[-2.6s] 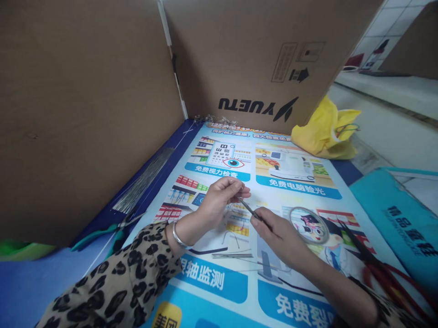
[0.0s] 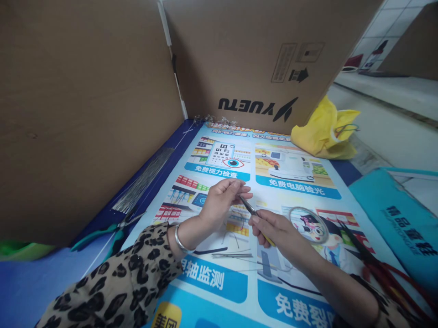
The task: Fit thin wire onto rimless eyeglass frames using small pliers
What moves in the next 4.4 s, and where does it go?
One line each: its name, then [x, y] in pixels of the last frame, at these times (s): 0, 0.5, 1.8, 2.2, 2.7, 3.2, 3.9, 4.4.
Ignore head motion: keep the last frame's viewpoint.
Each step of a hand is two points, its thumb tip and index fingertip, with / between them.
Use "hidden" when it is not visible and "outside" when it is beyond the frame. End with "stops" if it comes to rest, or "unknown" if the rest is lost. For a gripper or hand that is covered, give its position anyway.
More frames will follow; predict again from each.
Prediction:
left hand: [240, 180]/[245, 184] [246, 187]/[248, 193] [244, 186]/[245, 194] [245, 187]/[246, 194] [244, 187]/[245, 195] [245, 187]/[244, 197] [241, 193]/[238, 201] [243, 192]/[242, 199]

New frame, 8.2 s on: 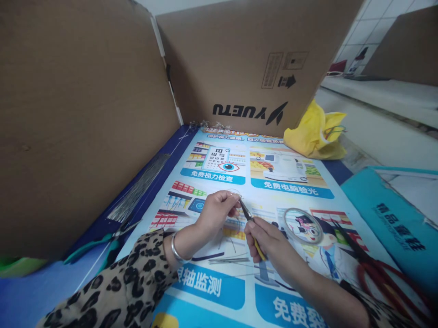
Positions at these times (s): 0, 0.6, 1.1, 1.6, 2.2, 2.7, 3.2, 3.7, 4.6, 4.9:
small yellow-handled pliers: [248, 216] [248, 217] [248, 221] [251, 223] [252, 227] [261, 216] [262, 207] [251, 202] [256, 209] [253, 210]
thin wire eyeglass frame: [237, 199] [237, 198] [234, 202] [234, 205] [234, 206] [234, 201] [249, 220] [233, 207] [235, 212] [235, 212]
left hand: [239, 195]/[240, 205] [239, 196]/[239, 205] [239, 199]/[233, 206] [240, 201]/[234, 209] [240, 203]/[236, 210] [238, 197]/[231, 205] [251, 220]/[244, 229] [230, 210]/[227, 204] [231, 213]/[231, 214] [239, 217]/[236, 215]
right hand: [246, 221]/[250, 239] [247, 222]/[249, 238] [246, 227]/[257, 240] [252, 229]/[258, 239] [251, 232]/[261, 242] [258, 222]/[267, 231] [256, 216]/[252, 214] [250, 206]/[251, 210] [251, 211]/[251, 216] [252, 215]/[250, 215]

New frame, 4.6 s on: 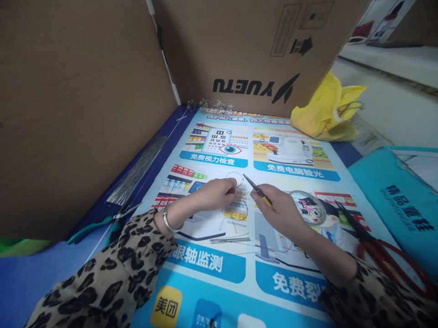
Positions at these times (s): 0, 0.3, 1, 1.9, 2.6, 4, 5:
left hand: [233, 195]/[232, 197] [241, 199]/[237, 197] [251, 195]/[247, 197] [255, 201]/[251, 205] [249, 194]/[244, 198] [243, 182]/[244, 188] [242, 188]/[243, 187]
right hand: [254, 194]/[253, 198] [254, 197]/[252, 197] [260, 194]/[257, 193] [259, 195]/[259, 199] [260, 195]/[258, 194] [271, 199]/[269, 199] [268, 201]/[265, 198]

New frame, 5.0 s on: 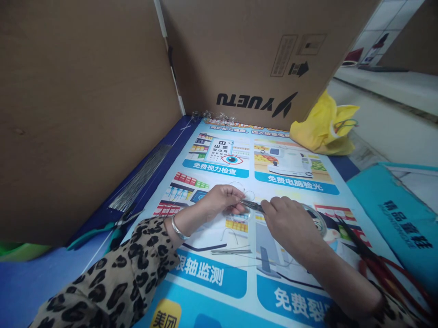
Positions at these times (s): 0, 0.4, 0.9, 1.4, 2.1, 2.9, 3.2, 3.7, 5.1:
left hand: [243, 199]/[245, 198] [242, 197]/[242, 195] [241, 199]/[242, 198] [243, 202]/[240, 198] [242, 206]/[241, 201] [243, 205]/[241, 202] [242, 207]/[240, 203] [242, 204]/[240, 200] [243, 211]/[243, 204]
right hand: [269, 212]/[266, 210] [271, 213]/[265, 203] [271, 212]/[264, 203] [269, 213]/[268, 216] [268, 214]/[269, 218] [271, 214]/[271, 218] [271, 214]/[269, 216] [266, 216]/[266, 217] [273, 213]/[270, 214]

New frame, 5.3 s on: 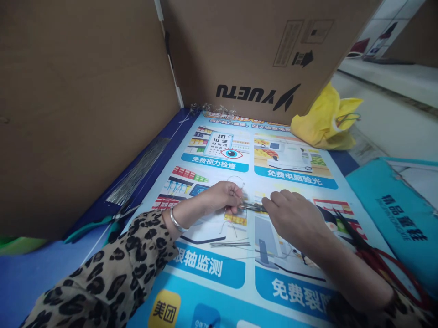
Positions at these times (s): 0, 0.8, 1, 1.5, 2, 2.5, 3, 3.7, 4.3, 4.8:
left hand: [242, 204]/[242, 198] [241, 206]/[242, 198] [241, 205]/[242, 198] [243, 205]/[242, 199] [245, 202]/[244, 196] [247, 201]/[243, 195] [247, 198]/[242, 192] [247, 199]/[243, 192] [246, 202]/[244, 193] [244, 190]/[238, 185]
right hand: [272, 207]/[269, 209] [274, 211]/[268, 207] [273, 210]/[268, 208] [273, 210]/[266, 206] [278, 212]/[269, 212] [274, 210]/[265, 205] [275, 207]/[268, 199] [276, 206]/[268, 198] [274, 212]/[269, 211] [251, 216]/[260, 209]

